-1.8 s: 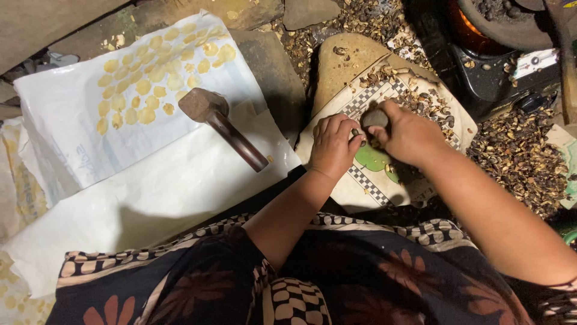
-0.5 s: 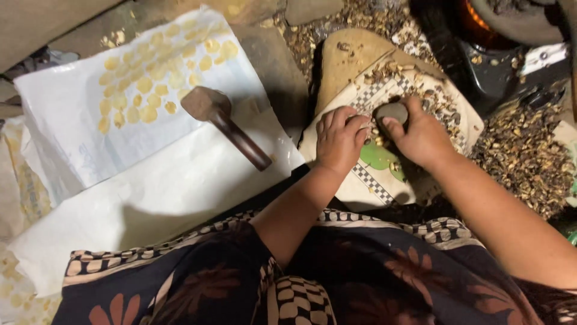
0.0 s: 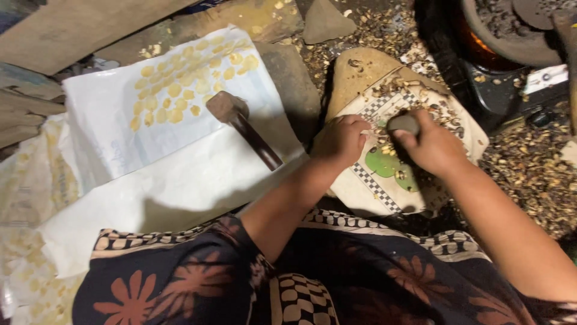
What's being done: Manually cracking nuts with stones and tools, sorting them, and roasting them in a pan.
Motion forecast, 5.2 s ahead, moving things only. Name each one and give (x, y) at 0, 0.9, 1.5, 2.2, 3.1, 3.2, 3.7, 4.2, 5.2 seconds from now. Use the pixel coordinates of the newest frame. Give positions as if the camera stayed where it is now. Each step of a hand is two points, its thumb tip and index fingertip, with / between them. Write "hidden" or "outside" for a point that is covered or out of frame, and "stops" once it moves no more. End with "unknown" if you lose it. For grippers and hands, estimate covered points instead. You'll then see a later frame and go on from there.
rounded grey stone: (403, 125) (424, 136) (437, 140) stops
handful of yellow nut kernels: hidden hidden hidden hidden hidden hidden hidden (374, 155) (365, 129)
left hand: (365, 136)/(368, 128) (283, 160)/(285, 156) (353, 119)/(348, 124) (378, 110)/(380, 115) (358, 113)/(368, 112) (363, 117)/(366, 114) (372, 119)/(364, 136) (373, 135)/(380, 149) (367, 114)/(379, 109)
right hand: (397, 134)/(412, 116) (414, 150)/(420, 120) (395, 141)/(386, 140) (406, 156)/(406, 156) (393, 157)/(393, 144) (404, 145)/(404, 128) (397, 165)/(394, 153) (396, 163)/(395, 154) (397, 158)/(406, 161)

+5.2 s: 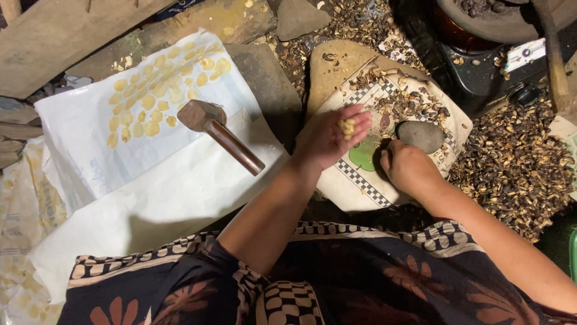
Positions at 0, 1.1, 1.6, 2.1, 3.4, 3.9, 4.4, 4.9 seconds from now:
rounded grey stone: (420, 136) (356, 145) (356, 143) (382, 92) stops
metal hammer with brown handle: (218, 132) (218, 132) (218, 132) (218, 132) (218, 132) (218, 132) (225, 129) (187, 111)
handful of yellow nut kernels: (347, 127) (320, 102) (319, 105) (321, 110) (371, 148) (202, 73) hidden hidden
left hand: (347, 112)/(360, 106) (317, 87)/(325, 90) (313, 87)/(329, 81) (314, 86)/(324, 94) (367, 130)/(385, 131) (214, 34)/(219, 65) (171, 143)/(165, 139) (177, 139)/(176, 135)
right hand: (382, 154)/(393, 156) (354, 160)/(355, 140) (369, 153)/(363, 128) (402, 126)/(400, 122) (404, 128)/(399, 129) (361, 144)/(369, 134) (224, 140)/(238, 119) (185, 124)/(185, 98)

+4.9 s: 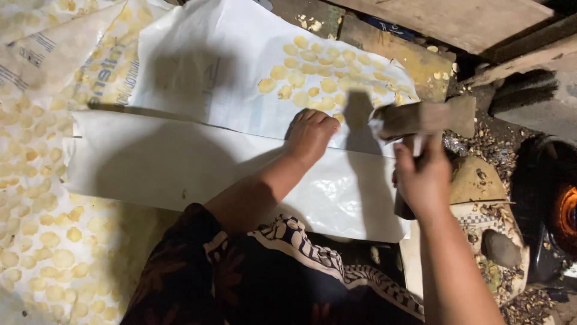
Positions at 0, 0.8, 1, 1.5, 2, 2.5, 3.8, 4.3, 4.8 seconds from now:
metal hammer with brown handle: (412, 140) (366, 119) (400, 91) (354, 112) (346, 122) (346, 122) (399, 94) (367, 104) (329, 107)
long folded white sheet: (221, 169) (221, 169) (221, 169) (221, 169) (246, 176) (139, 238) (126, 240) stops
handful of yellow nut kernels: hidden (317, 114) (313, 114) (304, 114) (296, 113) (296, 115) hidden hidden hidden
left hand: (333, 127)/(337, 124) (317, 117)/(316, 113) (318, 112)/(320, 106) (307, 106)/(301, 104) (299, 116)/(297, 107) (300, 124)/(300, 112) (302, 117)/(303, 107) (296, 112)/(294, 108) (278, 116)/(277, 112)
right hand: (397, 147)/(417, 127) (356, 127)/(373, 119) (378, 103)/(388, 96) (343, 126)/(365, 112) (310, 178)/(306, 153) (318, 209)/(324, 204) (372, 113)/(372, 124) (353, 116)/(359, 124) (317, 116)/(336, 113)

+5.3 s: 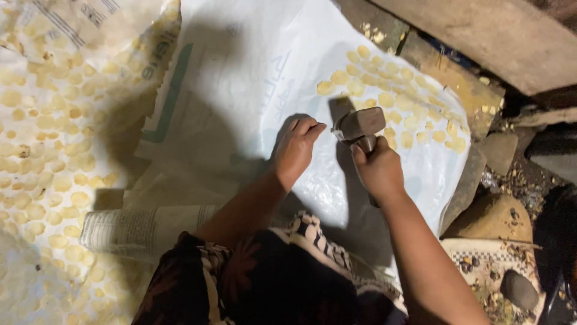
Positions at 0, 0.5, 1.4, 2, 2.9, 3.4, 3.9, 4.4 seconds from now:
metal hammer with brown handle: (363, 136) (386, 108) (423, 101) (355, 130) (411, 86) (366, 109) (333, 113) (345, 112)
left hand: (314, 134)/(324, 126) (325, 117)/(326, 94) (328, 126)/(330, 105) (310, 129)/(310, 122) (316, 111)/(316, 105) (300, 121)/(308, 112) (293, 122)/(292, 96) (294, 122)/(297, 99)
right hand: (358, 148)/(375, 147) (372, 119)/(376, 122) (409, 116)/(415, 128) (348, 137)/(359, 139) (386, 95)/(389, 97) (352, 112)/(360, 112) (325, 122)/(342, 119) (336, 121)/(352, 116)

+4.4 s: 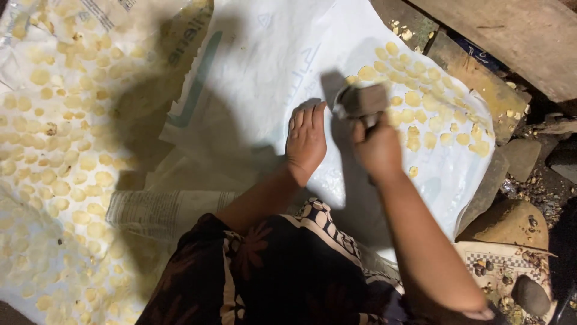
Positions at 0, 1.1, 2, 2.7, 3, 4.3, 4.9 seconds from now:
metal hammer with brown handle: (366, 114) (427, 215) (425, 210) stops
white plastic sheet with yellow chips: (316, 99) (316, 99) (307, 106) (475, 202) stops
left hand: (314, 122)/(319, 100) (382, 186)/(395, 182) (362, 23)/(361, 24) outside outside/(439, 319) outside/(423, 304) outside/(430, 305)
right hand: (357, 123)/(373, 118) (417, 222)/(428, 221) (426, 243)/(439, 230) outside outside outside outside

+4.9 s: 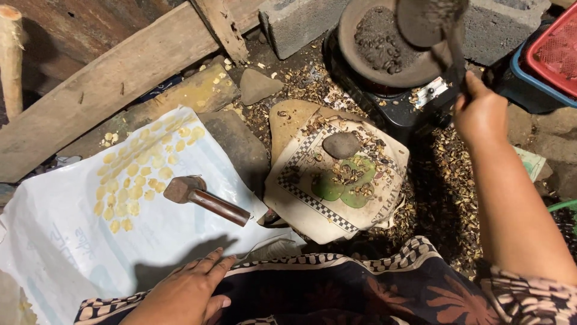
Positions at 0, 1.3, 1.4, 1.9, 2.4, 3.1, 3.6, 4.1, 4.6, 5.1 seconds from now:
rounded grey stone: (342, 145) (342, 145) (342, 145) (342, 145) (342, 159) (325, 162) (342, 163) (318, 154) (317, 163) (315, 147)
perforated skimmer with wooden handle: (448, 38) (420, 55) stops
left hand: (224, 303)/(230, 256) (267, 196)/(271, 189) (279, 180)/(279, 178) (301, 180)/(299, 172) (312, 177)/(300, 161) (299, 174)/(297, 164) (315, 165)/(307, 159) (290, 169)/(295, 159) (298, 164)/(296, 146) (314, 179)/(287, 150)
right hand: (463, 98)/(467, 76) (355, 150)/(353, 148) (316, 181)/(310, 164) (359, 171)/(361, 155) (337, 169)/(345, 147) (321, 175)/(324, 159) (337, 176)/(342, 152) (311, 167)/(313, 143) (322, 177)/(315, 156) (307, 154)/(315, 132)

